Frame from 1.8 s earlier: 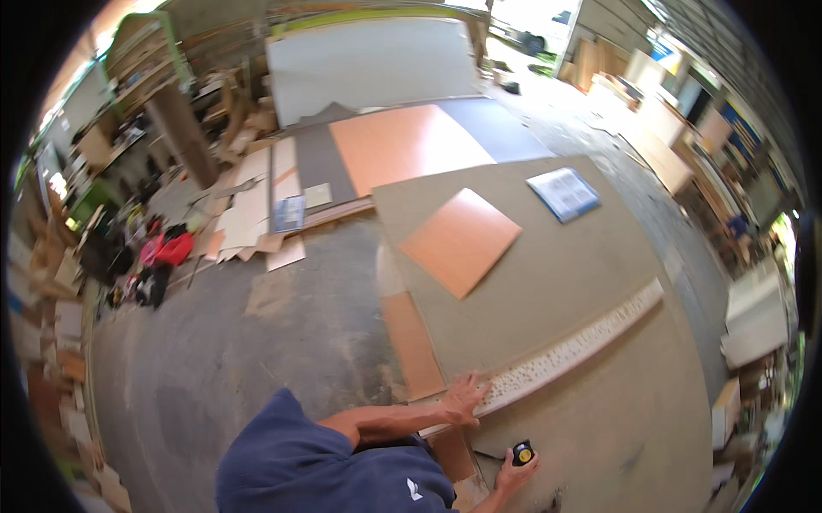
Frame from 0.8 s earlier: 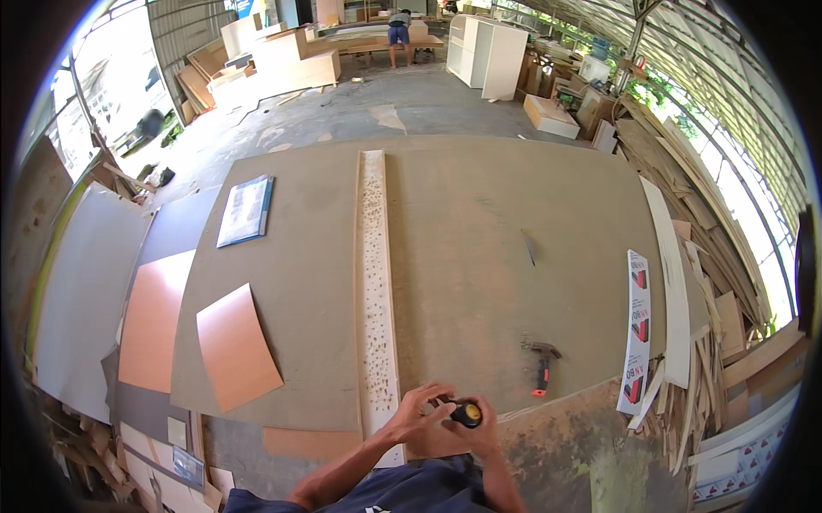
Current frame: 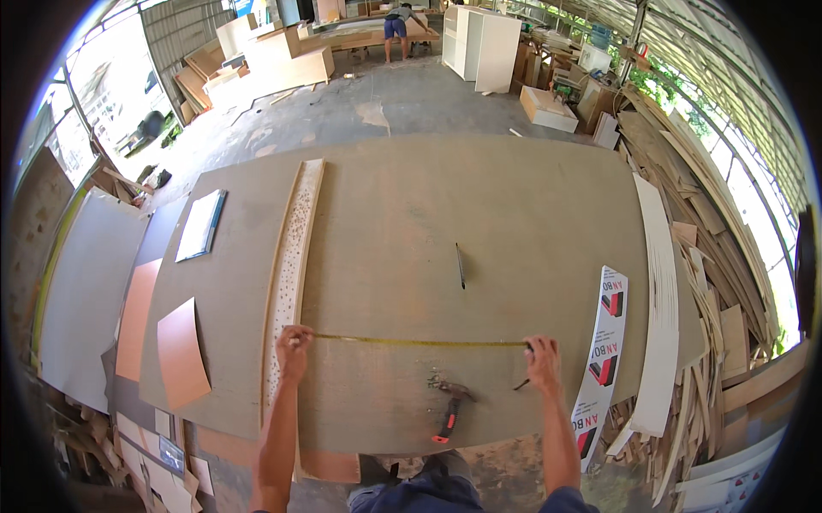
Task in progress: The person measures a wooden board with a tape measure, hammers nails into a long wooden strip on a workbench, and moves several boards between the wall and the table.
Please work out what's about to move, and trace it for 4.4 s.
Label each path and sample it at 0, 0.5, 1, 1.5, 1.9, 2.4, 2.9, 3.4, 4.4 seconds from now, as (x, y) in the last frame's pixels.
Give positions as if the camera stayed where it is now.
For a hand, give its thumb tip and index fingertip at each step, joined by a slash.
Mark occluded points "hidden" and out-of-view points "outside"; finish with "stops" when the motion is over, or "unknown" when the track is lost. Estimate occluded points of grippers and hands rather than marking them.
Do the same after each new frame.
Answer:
black and yellow tape measure: (530, 346) (528, 297) (496, 279) stops
left hand: (311, 341)/(312, 336) (295, 379)/(269, 365) (297, 408)/(255, 385) (293, 408)/(255, 383) (291, 406)/(254, 385) (290, 404)/(255, 383) (290, 404)/(257, 383) (289, 405)/(256, 383) (285, 408)/(254, 385)
right hand: (528, 354)/(527, 341) (528, 301)/(527, 294) (494, 284)/(493, 278) (493, 284)/(492, 275) stops

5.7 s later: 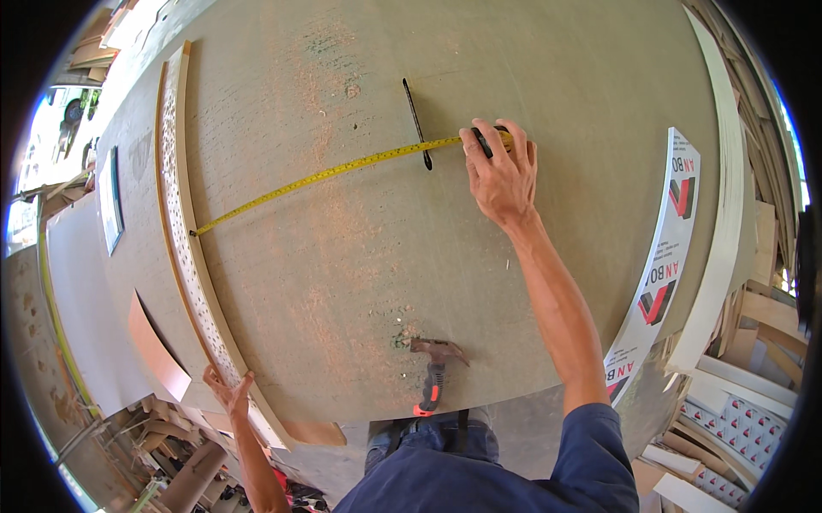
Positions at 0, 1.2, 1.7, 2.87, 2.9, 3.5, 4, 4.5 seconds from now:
black and yellow tape measure: (489, 140) (488, 140) (488, 140) (488, 140) (489, 139) (503, 188) (230, 387) (213, 400)
long wooden strip with nail holes: (180, 239) (180, 239) (181, 241) (182, 239) (182, 238) (201, 253) stops
left hand: (248, 375)/(211, 365) (246, 374)/(214, 364) (246, 373)/(214, 364) (247, 370)/(214, 361) (248, 369)/(215, 360) (259, 356)/(218, 349) (273, 345)/(236, 340) (269, 350)/(223, 346)
right hand: (473, 153)/(468, 135) (474, 153)/(469, 136) (473, 153)/(468, 135) (472, 151)/(468, 134) (473, 151)/(468, 133) (500, 189)/(503, 168) (241, 377)/(228, 362) (229, 391)/(213, 383)

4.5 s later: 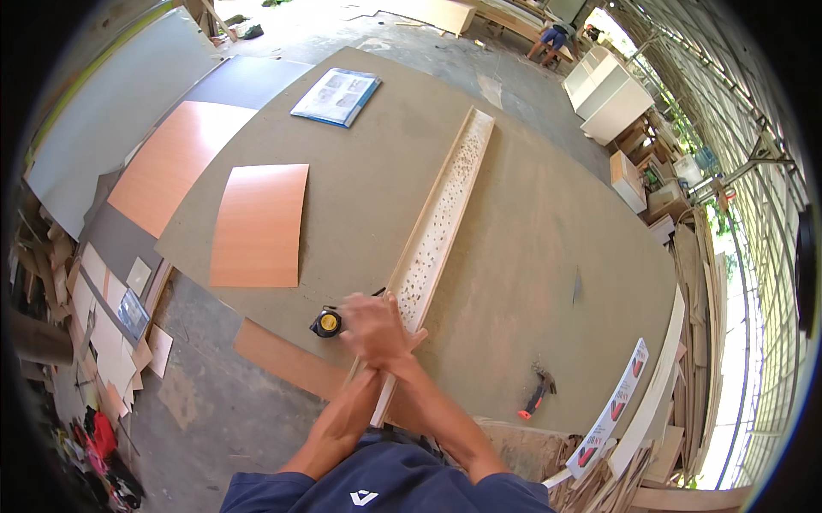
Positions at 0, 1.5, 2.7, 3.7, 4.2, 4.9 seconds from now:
claw hammer with red and black handle: (537, 394) (466, 273) (471, 198) (480, 155) (379, 204) (342, 226)
right hand: (352, 331)/(348, 309) (451, 288)/(461, 284) (465, 206)/(470, 219) (464, 169)/(474, 175) (371, 216)/(385, 210) (511, 411)/(510, 410)

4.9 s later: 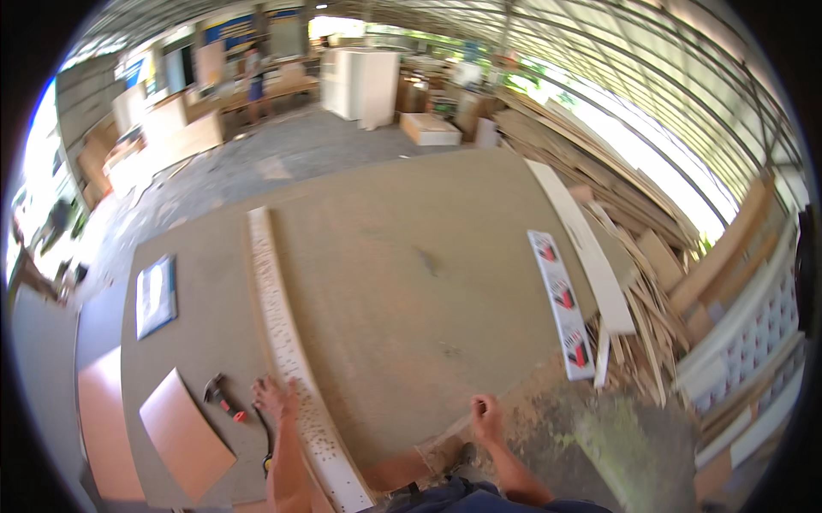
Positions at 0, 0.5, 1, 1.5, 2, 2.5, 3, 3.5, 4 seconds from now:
white board with red and black ANBO logos: (563, 301) (572, 306) (543, 319) (499, 372) (464, 359) (461, 322) (464, 316) (461, 320) (459, 324)
left hand: (293, 383)/(269, 377) (322, 408)/(302, 404) (453, 440)/(445, 435) (435, 450)/(403, 439) (419, 425)/(387, 422) (408, 347)/(386, 360) (399, 330)/(383, 347) (400, 342)/(384, 358) (394, 352)/(378, 368)
right hand: (476, 402)/(475, 401) (569, 380)/(585, 373) (536, 369)/(530, 369) (508, 378)/(498, 381) (535, 332)/(529, 333) (540, 304)/(538, 305) (541, 295)/(539, 298) (541, 299)/(540, 301) (538, 302)/(537, 303)

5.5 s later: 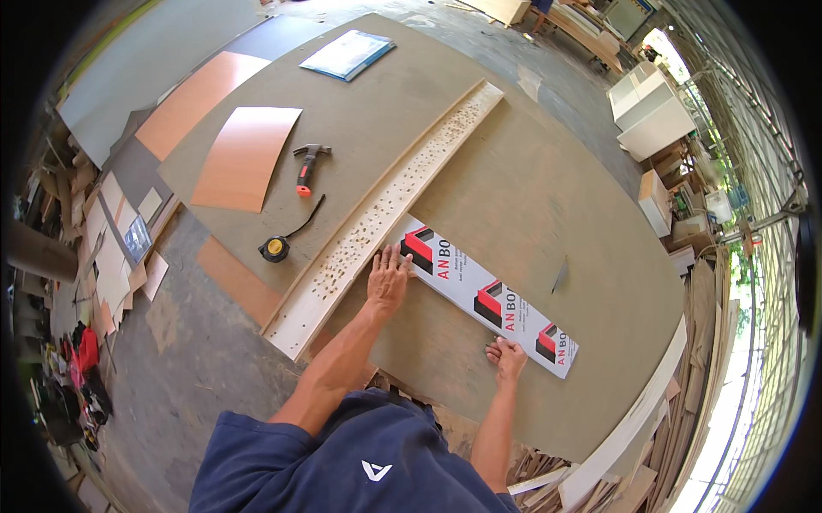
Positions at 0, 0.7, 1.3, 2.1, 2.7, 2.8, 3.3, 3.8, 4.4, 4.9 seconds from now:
white board with red and black ANBO logos: (485, 298) (476, 289) (485, 290) (485, 290) (485, 290) (485, 290) (483, 297) (488, 287) (496, 274) (499, 272)
long white board with saw marks: (637, 424) (637, 424) (647, 420) (651, 384) stops
left hand: (414, 274)/(409, 255) (384, 267)/(383, 245) (436, 362)/(434, 340) (431, 395)/(422, 379) (438, 331)/(450, 295) (434, 318)/(454, 281) (435, 295)/(472, 268) (436, 277)/(476, 256) (439, 261)/(476, 241) (442, 258)/(479, 237)
right hand: (501, 338)/(500, 342) (530, 493)/(524, 492) (569, 463)/(570, 466) (598, 457)/(594, 457) (582, 429)/(588, 424) (566, 415)/(573, 408) (541, 370)/(551, 355) (548, 358)/(555, 344) (553, 345)/(560, 333) (554, 339)/(562, 327)

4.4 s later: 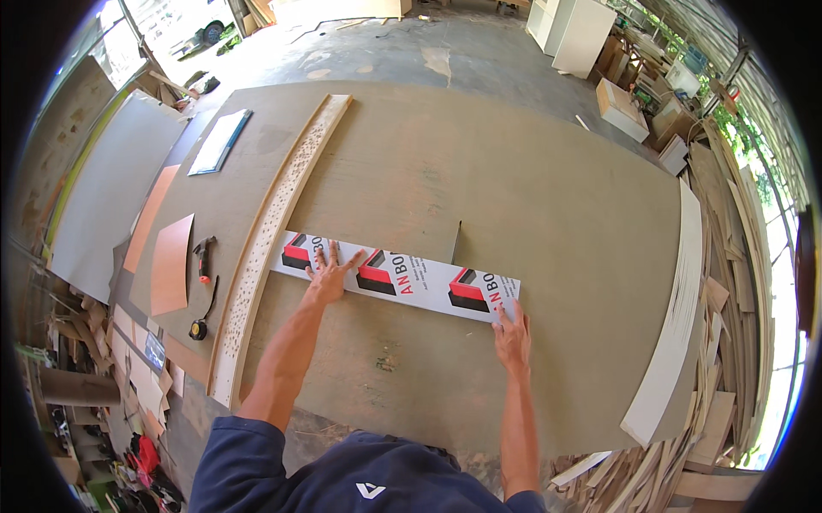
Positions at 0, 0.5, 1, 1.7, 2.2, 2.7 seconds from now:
white board with red and black ANBO logos: (392, 276) (395, 272) (395, 263) (400, 249) (401, 240) (380, 208)
short white offcut with ANBO logo: hidden hidden hidden hidden (486, 256) (509, 277)
right hand: (496, 325)/(500, 308) (495, 319)/(499, 301) (497, 311)/(502, 293) (501, 294)/(508, 272) (505, 286)/(511, 253) (515, 310)/(537, 276)

